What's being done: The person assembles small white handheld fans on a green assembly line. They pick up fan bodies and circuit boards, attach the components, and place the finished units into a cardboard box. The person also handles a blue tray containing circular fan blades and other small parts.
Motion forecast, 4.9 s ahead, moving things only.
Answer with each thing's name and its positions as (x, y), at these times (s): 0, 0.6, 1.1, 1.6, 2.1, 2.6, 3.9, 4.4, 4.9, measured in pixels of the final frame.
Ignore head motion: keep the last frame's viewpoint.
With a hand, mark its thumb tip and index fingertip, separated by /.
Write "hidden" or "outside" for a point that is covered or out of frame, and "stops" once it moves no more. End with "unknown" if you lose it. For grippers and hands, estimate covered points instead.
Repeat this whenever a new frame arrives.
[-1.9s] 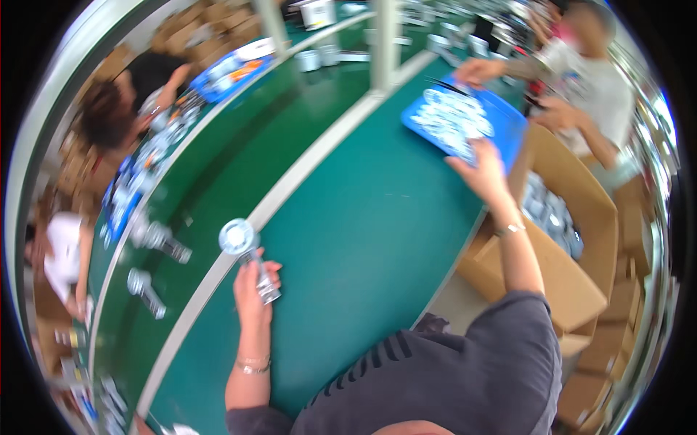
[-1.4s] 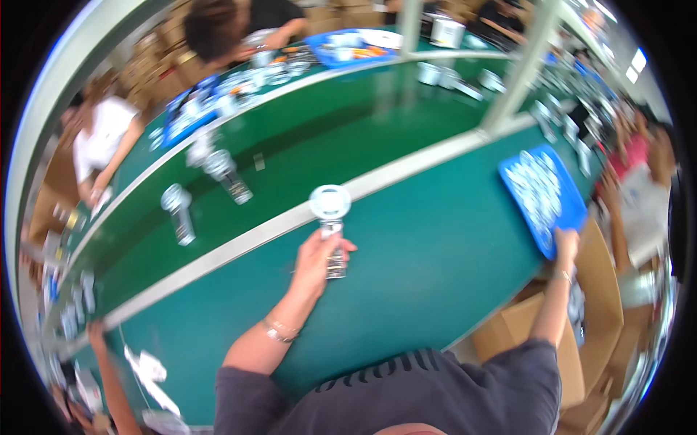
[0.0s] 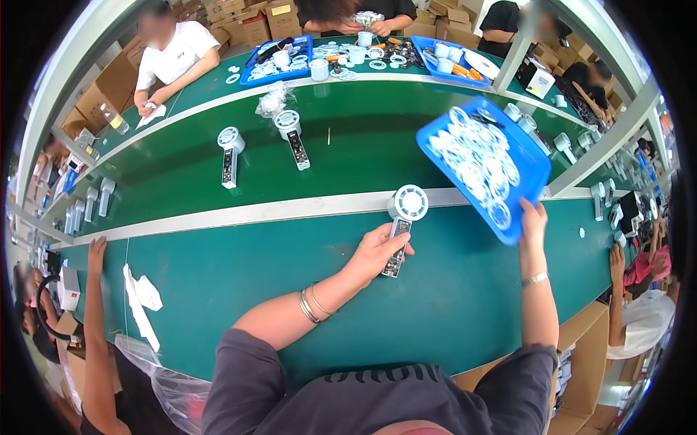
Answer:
blue tray of round fan covers: (485, 165) (412, 96) (414, 98) (417, 100) (419, 102) (435, 108) (532, 258) (531, 249) (531, 249)
white handheld fan with capped grille: (403, 224) (402, 227) (402, 225) (400, 226) (393, 222) (402, 224) (366, 202) (367, 204) (363, 208)
left hand: (408, 234)/(410, 237) (407, 238)/(410, 240) (407, 236)/(410, 234) (405, 236)/(407, 235) (398, 228)/(401, 223) (405, 233)/(408, 231) (369, 207)/(377, 207) (371, 210)/(377, 208) (365, 212)/(373, 210)
right hand: (524, 198)/(524, 193) (435, 118)/(445, 123) unknown

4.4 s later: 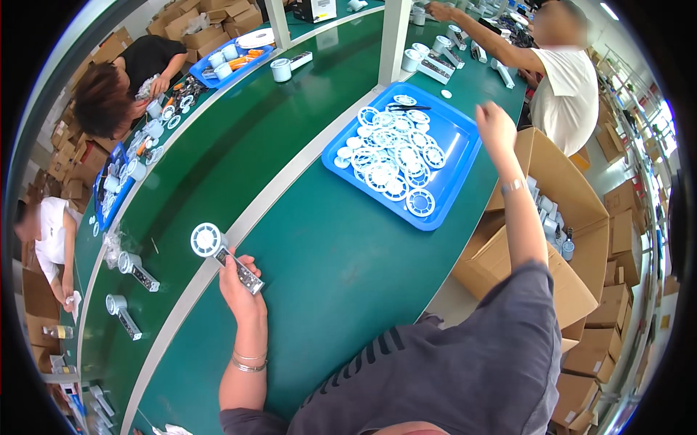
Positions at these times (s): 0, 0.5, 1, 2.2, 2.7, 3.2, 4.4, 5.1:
white handheld fan with capped grille: (223, 256) (222, 261) (221, 256) (386, 259) (385, 277) (396, 268) (401, 265) (392, 258)
white handheld fan with exposed wires: hidden hidden hidden (572, 269) (572, 242) (576, 229) (578, 199) (546, 162)
small white round cap: (446, 94) (452, 101) (458, 109) (446, 170) stops
left hand: (227, 258)/(235, 249) (224, 264)/(233, 253) (220, 261)/(229, 251) (395, 287)/(382, 276) (396, 293)/(382, 279) (408, 283)/(391, 269) (411, 282)/(398, 266) (402, 274)/(392, 261)
right hand: (475, 111)/(481, 116) (450, 94)/(447, 92) (462, 100)/(454, 97) (563, 247)/(564, 252) (567, 235)/(569, 240) (579, 219)/(572, 223) (585, 189)/(574, 189) (545, 156)/(540, 151)

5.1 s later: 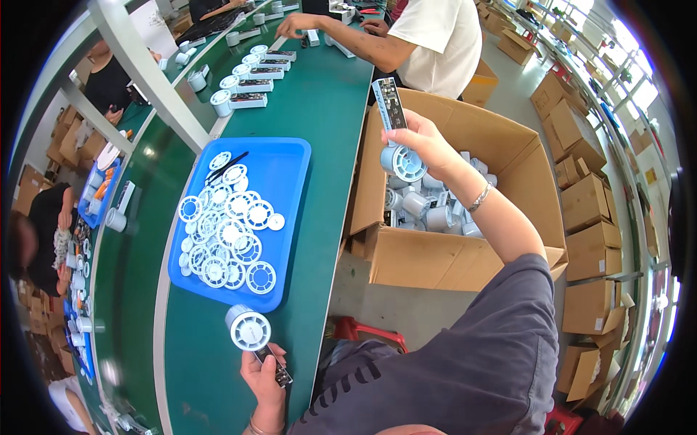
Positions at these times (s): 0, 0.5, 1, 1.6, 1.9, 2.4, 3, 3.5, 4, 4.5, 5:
white handheld fan with exposed wires: (397, 136) (352, 144) (340, 154) (339, 158) (335, 156) (339, 152) (340, 158) (335, 161) (343, 154) (325, 109) (326, 107)
right hand: (390, 132)/(383, 126) (353, 140)/(349, 114) (348, 140)/(338, 125) (340, 160)/(339, 132) (342, 156)/(335, 133) (344, 146)/(342, 142) (356, 131)/(333, 143) (349, 136)/(340, 153) (343, 133)/(343, 140) (323, 98)/(337, 93) (325, 97)/(339, 88)

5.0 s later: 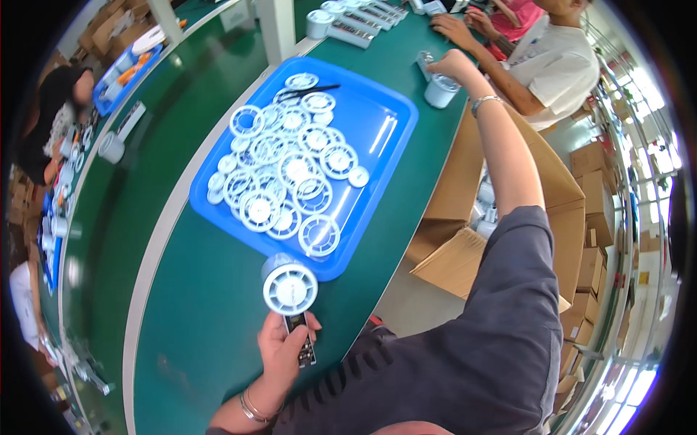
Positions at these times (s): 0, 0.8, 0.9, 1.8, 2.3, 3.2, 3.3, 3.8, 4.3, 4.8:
white handheld fan with capped grille: (293, 308) (294, 308) (293, 307) (292, 306) (292, 308) (218, 337) stops
white round fan grille cover: (318, 102) (318, 102) (319, 104) (337, 88) (425, 64) (438, 81) (437, 79) (425, 70) (422, 62) (427, 62)
left hand: (303, 327)/(303, 305) (307, 328)/(306, 306) (307, 328)/(306, 306) (302, 327)/(302, 306) (303, 326)/(304, 307) (233, 354)/(212, 337) stops
right hand: (431, 72)/(445, 71) (331, 129)/(324, 108) (331, 128)/(326, 107) (345, 103)/(346, 94) (420, 75)/(425, 76) (427, 89)/(441, 66) (426, 88)/(440, 65) (413, 77)/(427, 58) (405, 63)/(427, 50) (423, 43)/(443, 31)

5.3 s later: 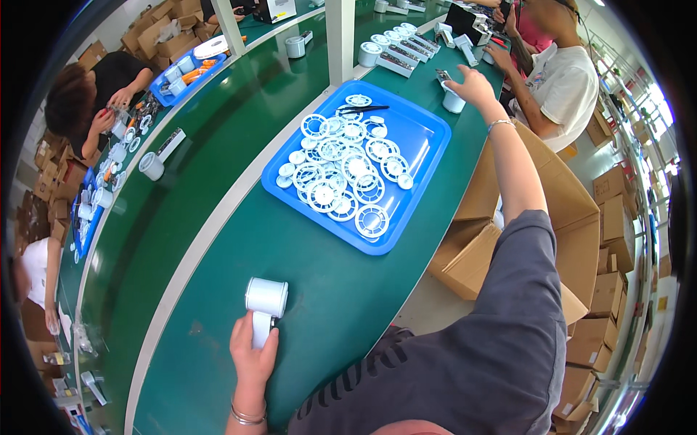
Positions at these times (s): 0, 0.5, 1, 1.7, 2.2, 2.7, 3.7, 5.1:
white handheld fan with capped grille: (265, 309) (266, 311) (265, 311) (214, 352) stops
white handheld fan with exposed wires: (451, 94) (451, 94) (455, 98) (208, 259) (173, 334) (153, 304) (162, 296) (129, 305)
white round fan grille cover: (453, 90) (398, 99) (386, 134) hidden hidden hidden hidden hidden
left hand: (274, 333)/(256, 312) (272, 341)/(251, 318) (271, 344)/(250, 320) (273, 288)/(199, 251) (164, 341)/(182, 298) (149, 300)/(150, 279) (164, 301)/(131, 284) (128, 307)/(117, 294)
right hand: (448, 83)/(459, 69) (403, 105)/(397, 93) (445, 89)/(453, 87) (209, 242)/(210, 219) (174, 312)/(143, 286) (187, 307)/(179, 280) (193, 308)/(178, 278) (183, 295)/(159, 281)

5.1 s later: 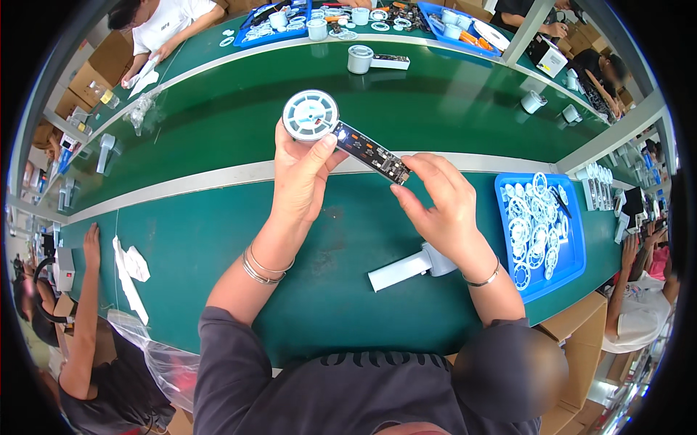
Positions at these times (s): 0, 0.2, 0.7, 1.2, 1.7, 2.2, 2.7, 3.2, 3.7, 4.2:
white handheld fan with exposed wires: (340, 135) (341, 136) (374, 164) (370, 172) (374, 173) (399, 151) (458, 124) (635, 324) (635, 322) (428, 195)
white handheld fan with open handle: (374, 61) (374, 61) (374, 61) (374, 61) (374, 61) (374, 61) (353, 62) (354, 124) (310, 206) (316, 204)
left hand: (331, 134)/(311, 109) (334, 136)/(314, 110) (375, 176)/(341, 106) (371, 181)/(339, 110) (374, 181)/(345, 117) (365, 141)/(345, 99) (354, 69)/(324, 47) (339, 135)/(337, 100) (294, 217)/(293, 180) (413, 205)/(404, 120)
right hand: (398, 188)/(408, 159) (400, 189)/(409, 160) (388, 203)/(391, 173) (391, 189)/(379, 175) (394, 180)/(377, 179) (418, 167)/(398, 159) (472, 148)/(454, 137) (604, 368)/(644, 309) (614, 383)/(642, 356) (423, 244)/(452, 197)

